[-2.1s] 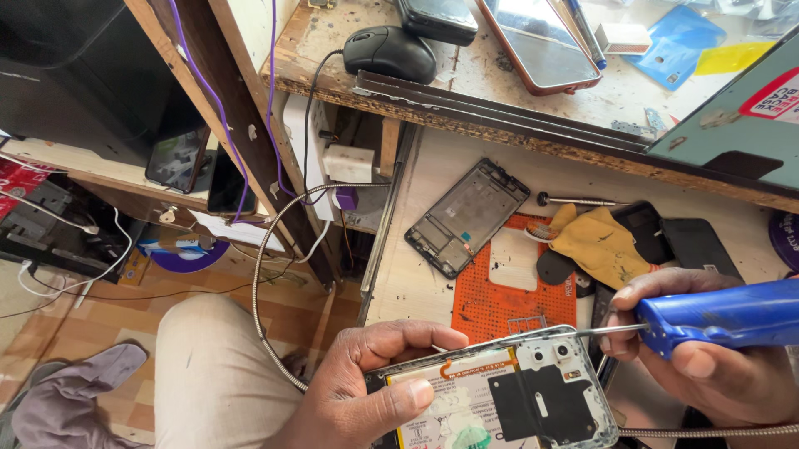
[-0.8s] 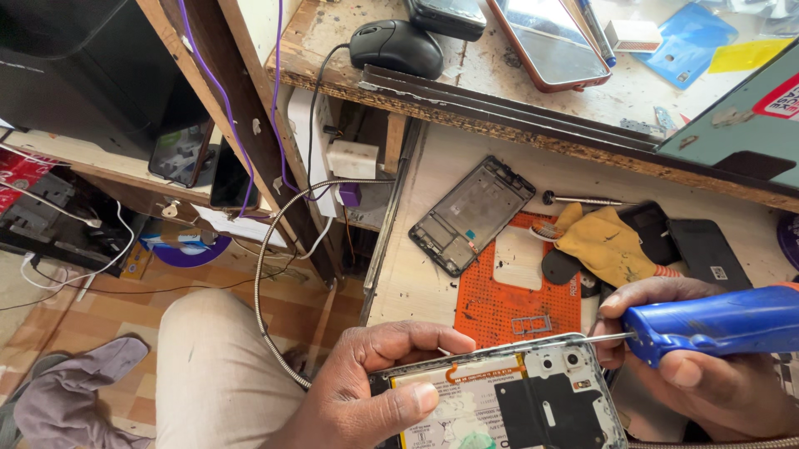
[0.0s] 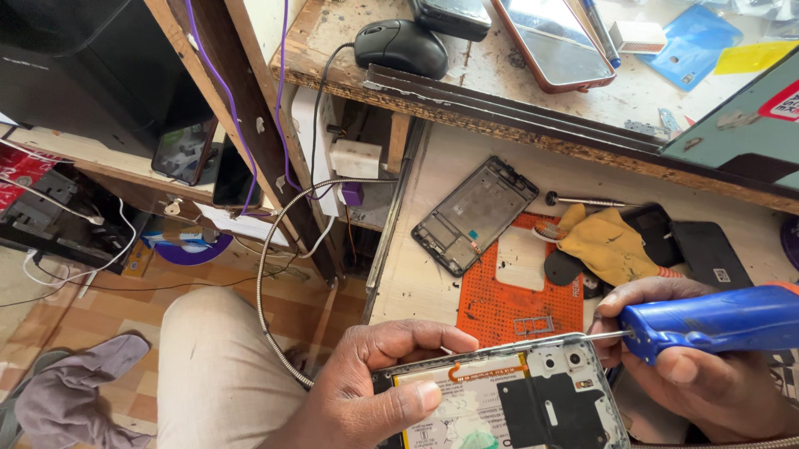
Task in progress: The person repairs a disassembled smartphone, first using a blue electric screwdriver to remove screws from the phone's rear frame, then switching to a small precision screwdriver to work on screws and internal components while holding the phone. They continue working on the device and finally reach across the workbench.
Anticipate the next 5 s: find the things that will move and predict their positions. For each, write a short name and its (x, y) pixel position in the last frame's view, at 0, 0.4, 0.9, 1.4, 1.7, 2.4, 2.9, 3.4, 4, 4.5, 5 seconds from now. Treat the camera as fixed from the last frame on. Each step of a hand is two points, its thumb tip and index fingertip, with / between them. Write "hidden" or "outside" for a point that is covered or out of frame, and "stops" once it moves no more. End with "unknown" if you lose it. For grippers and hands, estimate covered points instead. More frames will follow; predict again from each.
opened smartphone with exposed battery: (502, 404) (523, 427) outside outside outside outside outside outside outside outside outside
blue electric screwdriver: (712, 323) (737, 338) (733, 356) (755, 436) outside outside outside outside hidden hidden hidden
left hand: (426, 392)/(466, 353) (443, 411)/(482, 366) (422, 443)/(468, 391) outside outside outside outside outside outside outside outside
right hand: (667, 354)/(614, 301) (689, 372)/(627, 310) (678, 392)/(620, 325) outside/(630, 378) outside outside outside outside outside outside outside

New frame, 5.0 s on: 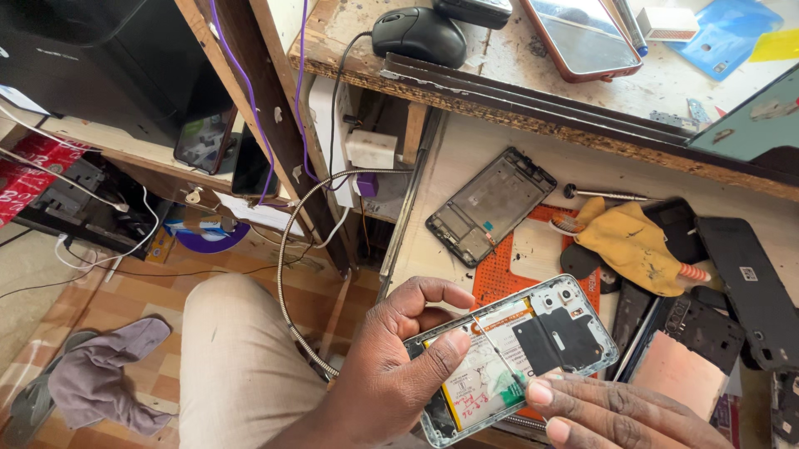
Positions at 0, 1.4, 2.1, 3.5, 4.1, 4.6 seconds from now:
opened smartphone with exposed battery: (511, 359) (497, 344) (496, 346) (492, 338) (488, 353) (495, 356)
blue electric screwdriver: hidden (566, 424) (556, 426) (593, 415) (689, 344) (687, 317)
left hand: (463, 339)/(470, 304) (447, 323)/(459, 291) (446, 324)/(458, 295) (439, 317)/(451, 278) (432, 331)/(449, 287) (430, 333)/(449, 292)
right hand: outside/(545, 408) (578, 434)/(556, 379) (561, 433)/(546, 380) (604, 416)/(569, 357) (630, 368)/(604, 298) (631, 346)/(595, 287)

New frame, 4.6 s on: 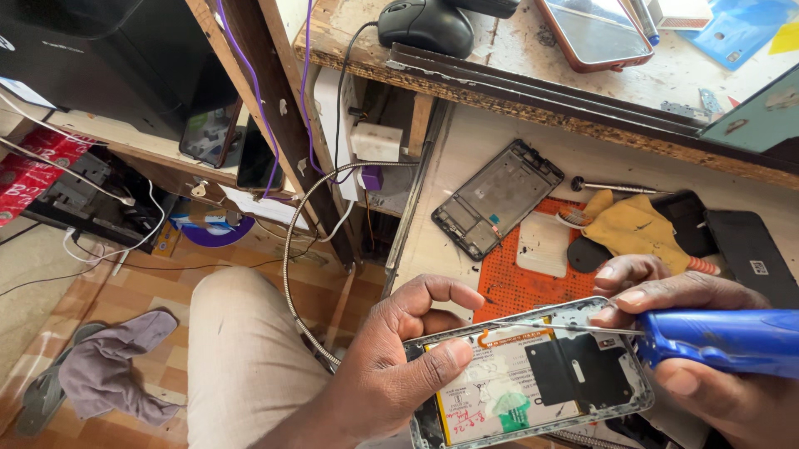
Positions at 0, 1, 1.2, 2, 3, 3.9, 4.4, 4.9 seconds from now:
opened smartphone with exposed battery: (527, 374) (531, 385) (532, 388) (543, 402) (535, 397) (543, 391) (542, 388) (544, 384)
blue electric screwdriver: (727, 340) (720, 346) (718, 348) (731, 375) (752, 365) (745, 364) (745, 362) (749, 357)
left hand: (461, 351)/(477, 306) (464, 356)/(481, 311) (468, 356)/(484, 309) (486, 378)/(485, 366) (473, 337)/(497, 334) (472, 322)/(496, 340) (468, 318)/(495, 336) (470, 315)/(496, 334)
right hand: (667, 368)/(627, 306) (657, 375)/(620, 310) (654, 377)/(616, 311) (671, 407)/(612, 333) (704, 384)/(657, 314) (691, 385)/(650, 320) (694, 385)/(650, 322) (694, 375)/(655, 314)

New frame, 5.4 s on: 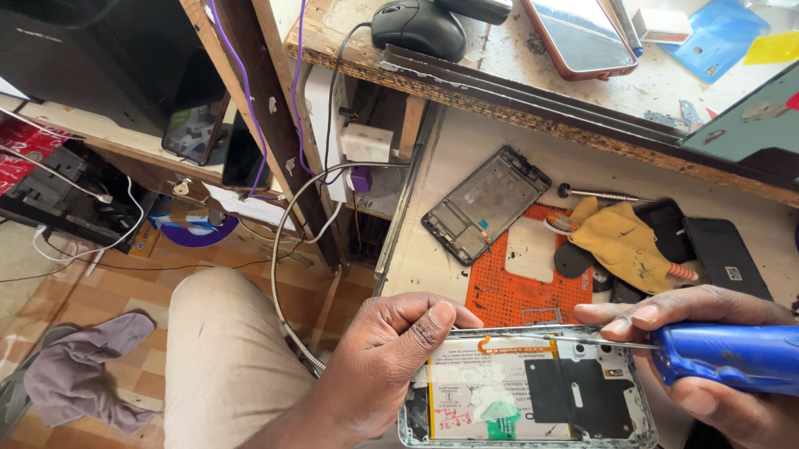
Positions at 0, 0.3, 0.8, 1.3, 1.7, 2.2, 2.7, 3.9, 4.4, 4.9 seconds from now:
opened smartphone with exposed battery: (524, 384) (524, 382) (525, 378) (524, 377) (525, 377) (525, 376) (522, 370) (519, 368) stops
blue electric screwdriver: (732, 357) (733, 356) (730, 352) (727, 350) (727, 350) (727, 347) (731, 337) (724, 340) (717, 337) (716, 338)
left hand: (449, 314)/(476, 334) (449, 311)/(476, 331) (450, 308)/(476, 327) (449, 304)/(474, 325) (449, 304)/(474, 325) (449, 305)/(474, 324) (446, 301)/(472, 320) stops
right hand: (681, 379)/(639, 313) (675, 375)/(638, 313) (672, 373)/(636, 313) (672, 369)/(639, 312) (667, 370)/(638, 313) (673, 367)/(638, 308) (683, 353)/(647, 297) (672, 361)/(634, 305) (668, 355)/(633, 302) (663, 360)/(627, 304)

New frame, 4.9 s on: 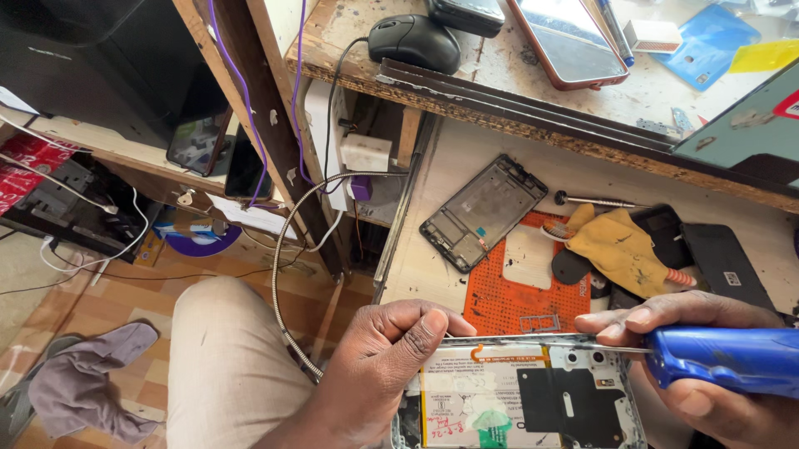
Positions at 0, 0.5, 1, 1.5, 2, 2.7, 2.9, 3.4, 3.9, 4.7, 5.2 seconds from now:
blue electric screwdriver: (728, 359) (729, 363) (730, 365) (728, 368) (726, 369) (723, 378) (715, 385) (691, 395) (677, 412) (739, 362) (737, 330)
left hand: (441, 320)/(467, 340) (442, 320)/(467, 339) (442, 319)/(467, 339) (441, 319)/(466, 338) (441, 319)/(466, 339) (443, 319)/(468, 338) (446, 321)/(471, 340) (425, 305)/(473, 321) (424, 304)/(477, 316) (437, 320)/(465, 332) (435, 320)/(463, 333)
right hand: (673, 383)/(632, 322) (668, 387)/(630, 323) (665, 394)/(630, 324) (669, 402)/(629, 327) (658, 398)/(625, 328) (644, 401)/(621, 329) (634, 412)/(609, 334) (610, 416)/(590, 340) (588, 423)/(578, 349) (668, 394)/(634, 318) (674, 359)/(628, 301)

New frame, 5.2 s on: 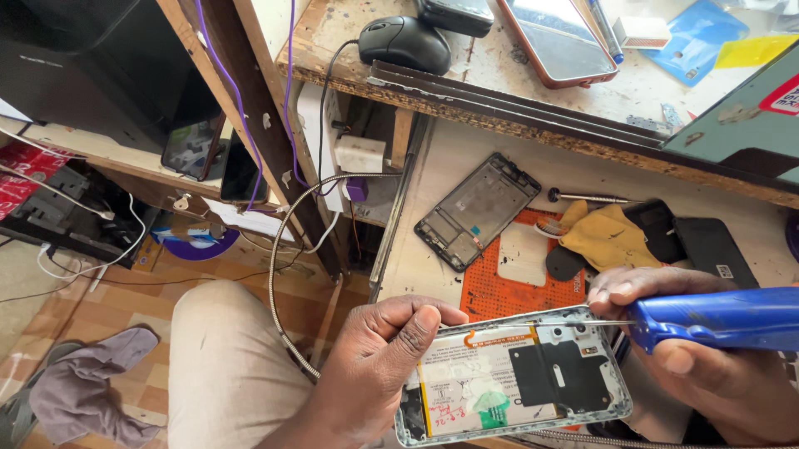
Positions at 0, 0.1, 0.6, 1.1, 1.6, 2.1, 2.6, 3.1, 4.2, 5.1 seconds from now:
opened smartphone with exposed battery: (509, 375) (507, 375) (508, 375) (510, 376) (509, 375) (501, 365) (497, 364) (497, 370) (494, 366) (491, 360)
blue electric screwdriver: (720, 319) (719, 319) (725, 319) (729, 322) (728, 319) (779, 297) (785, 286) (782, 283) (791, 273) outside
left hand: (433, 316)/(460, 327) (432, 314)/(459, 328) (431, 314)/(457, 326) (430, 312)/(456, 324) (428, 312)/(457, 324) (425, 312)/(452, 319) (420, 310)/(449, 315) (421, 313)/(450, 321) (418, 312)/(449, 318) (412, 308)/(444, 315)
right hand: (661, 348)/(619, 294) (662, 344)/(620, 293) (664, 346)/(626, 293) (662, 348)/(626, 291) (669, 344)/(625, 290) (723, 325)/(662, 273) (720, 310)/(669, 268) (717, 307)/(661, 266) (734, 297)/(674, 263) (737, 294)/(681, 257)

